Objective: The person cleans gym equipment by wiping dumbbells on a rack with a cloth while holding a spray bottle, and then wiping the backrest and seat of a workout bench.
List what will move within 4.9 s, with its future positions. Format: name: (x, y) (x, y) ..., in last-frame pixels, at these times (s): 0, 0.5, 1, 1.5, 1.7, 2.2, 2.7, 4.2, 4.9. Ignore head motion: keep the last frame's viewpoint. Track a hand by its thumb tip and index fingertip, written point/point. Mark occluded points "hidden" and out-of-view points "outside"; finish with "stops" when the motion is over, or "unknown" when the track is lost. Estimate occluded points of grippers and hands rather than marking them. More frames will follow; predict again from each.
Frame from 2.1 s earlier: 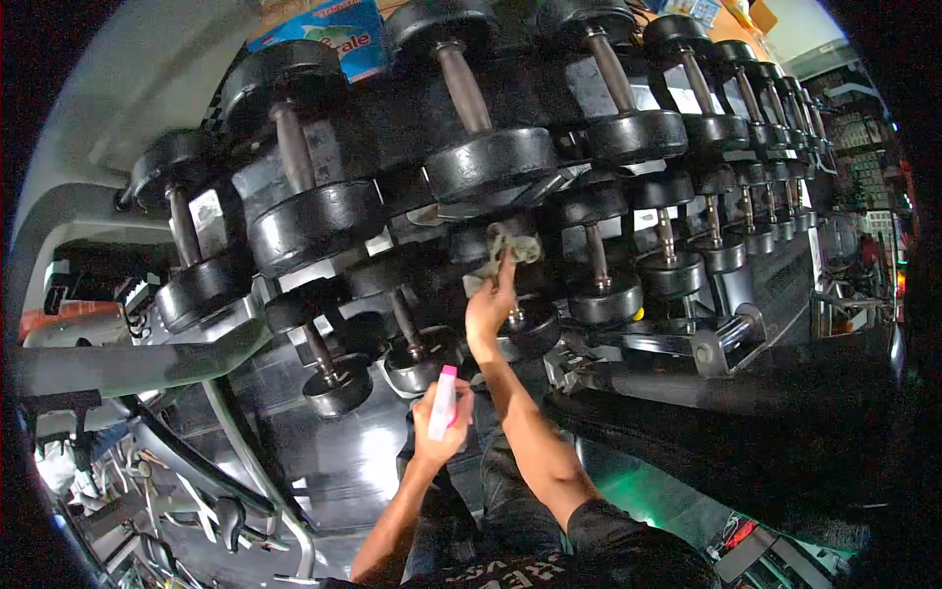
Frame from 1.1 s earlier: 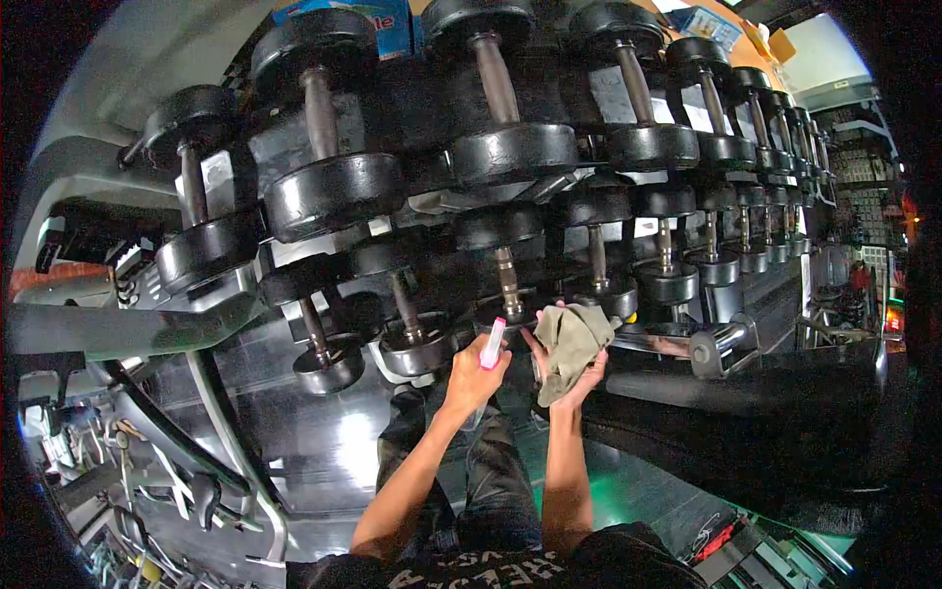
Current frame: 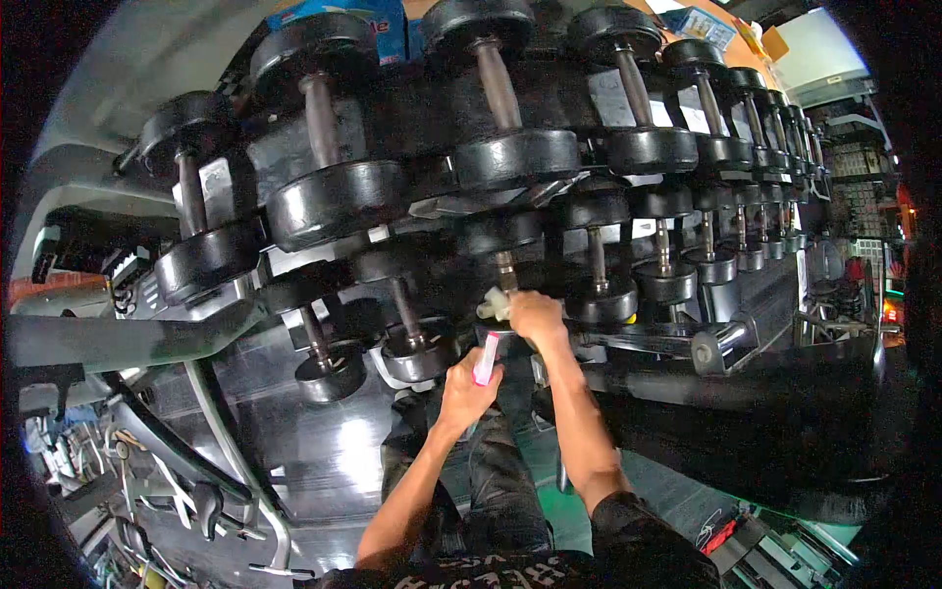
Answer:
pink and white spray bottle: (484, 365) (450, 362) (447, 359) (439, 359) (437, 367) (427, 370) (414, 370) (428, 375) (435, 386)
grey-green cleaning cloth: (496, 305) (507, 291) (508, 281) (491, 289) (483, 301) (461, 312) (532, 284) (531, 291) (477, 316)
left hand: (499, 362)/(491, 355) (466, 359)/(461, 354) (464, 357)/(459, 352) (458, 352)/(450, 343) (455, 362)/(449, 356) (446, 364)/(440, 358) (434, 364)/(430, 360) (447, 372)/(442, 363) (453, 385)/(449, 373)
right hand: (513, 302)/(512, 299) (513, 303)/(519, 280) (512, 297)/(518, 275) (494, 297)/(483, 283) (496, 304)/(494, 295) (474, 318)/(472, 306) (540, 282)/(542, 279) (546, 294)/(553, 291) (480, 324)/(478, 317)

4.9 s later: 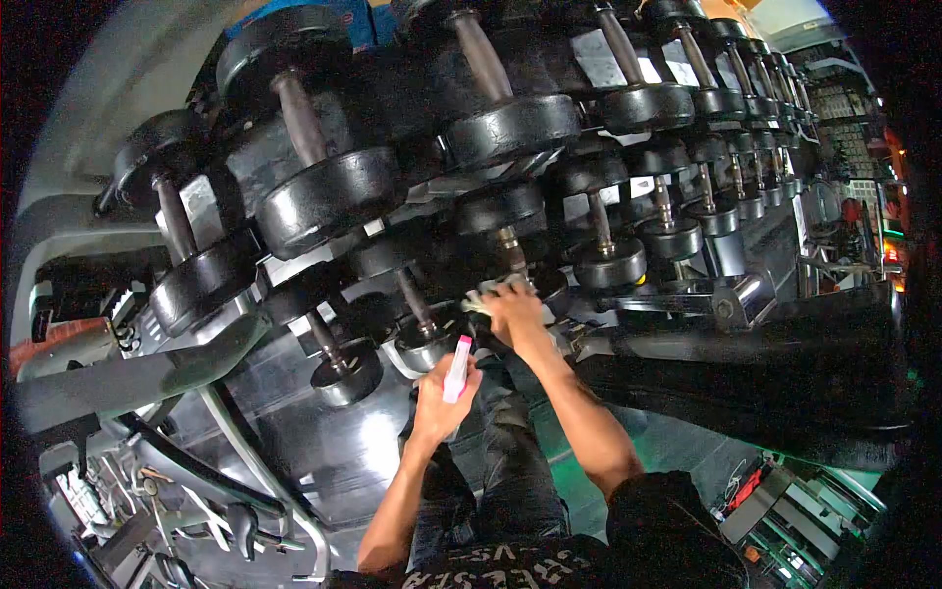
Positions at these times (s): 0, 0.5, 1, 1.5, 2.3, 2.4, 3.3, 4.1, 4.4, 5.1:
pink and white spray bottle: (456, 374) (467, 378) (525, 376) (522, 374) (472, 397) (459, 399) (449, 404) (485, 400) (481, 397) (487, 382)
grey-green cleaning cloth: (487, 296) (506, 284) (603, 291) (550, 302) (519, 316) (500, 320) (507, 319) (561, 263) (560, 293) (556, 319)
left hand: (475, 370)/(469, 359) (484, 372)/(479, 362) (538, 376)/(531, 368) (534, 373)/(528, 364) (489, 394)/(483, 384) (474, 396)/(468, 385) (468, 398)/(462, 389) (503, 395)/(499, 385) (502, 388)/(498, 379) (507, 370)/(502, 362)
right hand: (492, 304)/(489, 296) (525, 289)/(522, 278) (608, 293)/(624, 284) (549, 320)/(563, 292) (521, 336)/(516, 314) (500, 345)/(487, 331) (526, 339)/(509, 328) (563, 257)/(570, 254) (554, 315)/(560, 291) (546, 296)/(534, 289)

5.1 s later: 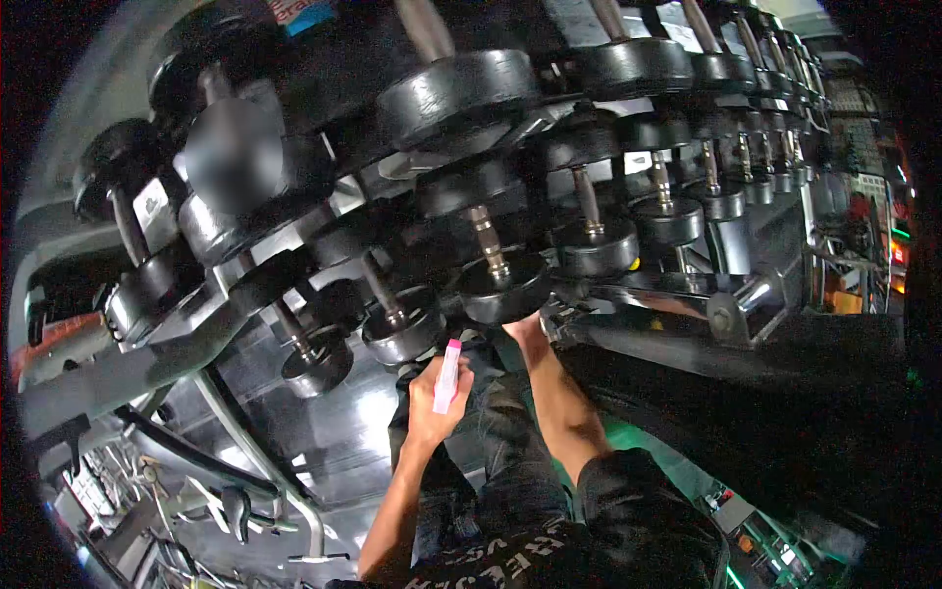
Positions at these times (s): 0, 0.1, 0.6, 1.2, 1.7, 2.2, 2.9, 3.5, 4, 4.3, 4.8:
pink and white spray bottle: (446, 383) (451, 387) (457, 438) (455, 455) (441, 454) (438, 457) (388, 505) outside outside outside outside
grey-green cleaning cloth: (533, 310) (533, 314) (531, 331) (522, 324) (483, 317) (475, 326) (535, 319) (551, 546) (631, 587) (690, 557) (700, 545)
left hand: (467, 370)/(463, 361) (471, 376)/(465, 366) (478, 430)/(475, 420) (477, 450)/(475, 440) (465, 446)/(461, 434) (457, 448)/(454, 438) (415, 502)/(410, 492) outside outside outside outside
right hand: (528, 280)/(516, 272) (524, 265)/(512, 256) (547, 333)/(538, 322) (528, 319)/(526, 308) (510, 298)/(500, 288) (502, 304)/(489, 294) (551, 326)/(536, 307) (599, 553)/(567, 523) (659, 580)/(644, 576) (715, 552)/(707, 544) (719, 540)/(712, 534)

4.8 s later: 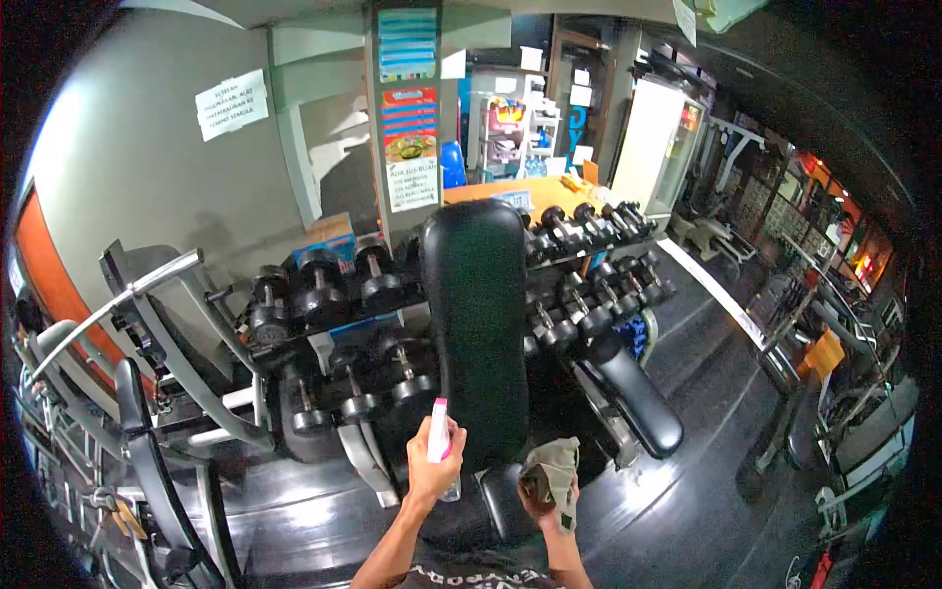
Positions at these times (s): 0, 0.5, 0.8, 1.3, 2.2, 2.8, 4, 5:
pink and white spray bottle: (440, 440) (441, 484) (433, 486) (413, 432) (435, 375) (438, 373) (441, 365) (420, 385)
grey-green cleaning cloth: (553, 473) (546, 471) (528, 462) (499, 397) (500, 211) (518, 202) (432, 299) (446, 260)
left hand: (462, 426)/(453, 428) (458, 475)/(451, 475) (449, 478)/(442, 476) (437, 428)/(435, 425) (455, 363)/(455, 360) (461, 363)/(457, 358) (463, 354)/(459, 349) (440, 373)/(439, 370)
right hand: (575, 464)/(551, 452) (567, 463)/(548, 450) (551, 457)/(532, 441) (527, 390)/(506, 376) (491, 228)/(500, 214) (518, 210)/(521, 202) (427, 310)/(419, 305) (461, 267)/(450, 252)

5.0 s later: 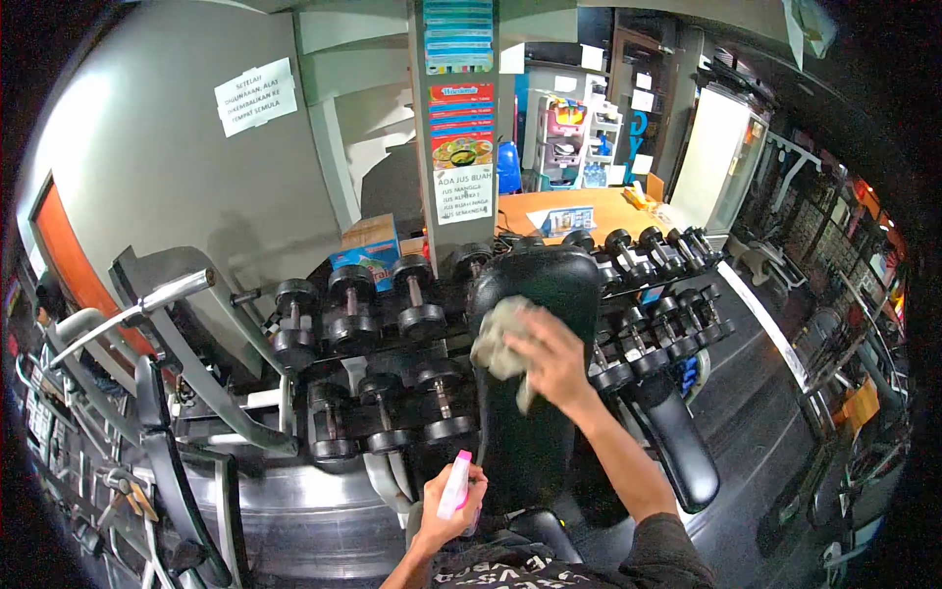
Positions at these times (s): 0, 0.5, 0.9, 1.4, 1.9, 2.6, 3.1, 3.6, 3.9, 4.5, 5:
pink and white spray bottle: (455, 490) (460, 488) (467, 492) (460, 487) (481, 487) (488, 480) (482, 475) (474, 477) (466, 480) (472, 487) (454, 485)
grey-green cleaning cloth: (503, 339) (523, 362) (585, 293) (553, 279) (555, 371) (590, 363) (597, 272) (617, 324) (565, 315) (547, 281) (553, 383)
left hand: (481, 479)/(480, 474) (485, 479)/(485, 475) (495, 482)/(494, 476) (491, 475)/(486, 469) (509, 476)/(508, 470) (515, 471)/(516, 467) (509, 466)/(508, 462) (501, 467)/(500, 462) (493, 471)/(491, 467) (499, 477)/(499, 472) (481, 473)/(480, 468)
right hand: (522, 348)/(509, 332) (535, 380)/(526, 359) (581, 287)/(607, 266) (548, 303)/(553, 257) (565, 380)/(565, 350) (589, 359)/(604, 341) (595, 280)/(601, 266) (610, 326)/(624, 314) (556, 332)/(562, 304) (548, 303)/(563, 273) (547, 390)/(557, 365)

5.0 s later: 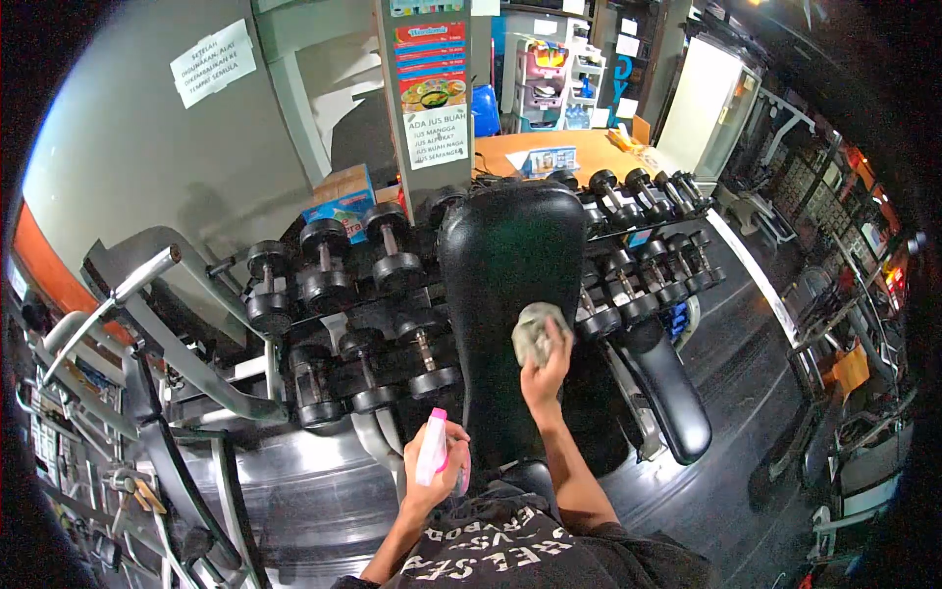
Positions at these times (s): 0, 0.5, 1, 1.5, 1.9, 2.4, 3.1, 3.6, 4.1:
pink and white spray bottle: (434, 452) (429, 450) (425, 449) (412, 458) (410, 462) (389, 472) (351, 493) (342, 497) (354, 489)
grey-green cleaning cloth: (537, 333) (493, 336) (470, 237) (476, 332) (476, 306) (455, 242) (433, 375) (459, 377) (466, 247)
left hand: (462, 437)/(461, 432) (454, 435)/(453, 430) (451, 435)/(450, 430) (438, 443)/(435, 437) (435, 449)/(434, 443) (415, 460)/(414, 455) (375, 483)/(372, 477) (366, 488)/(364, 482) (378, 480)/(375, 475)
right hand: (531, 341)/(540, 314) (493, 350)/(484, 325) (481, 271)/(464, 231) (484, 345)/(475, 317) (481, 327)/(463, 302) (471, 276)/(447, 242) (451, 382)/(432, 364) (458, 390)/(454, 371) (481, 280)/(462, 238)

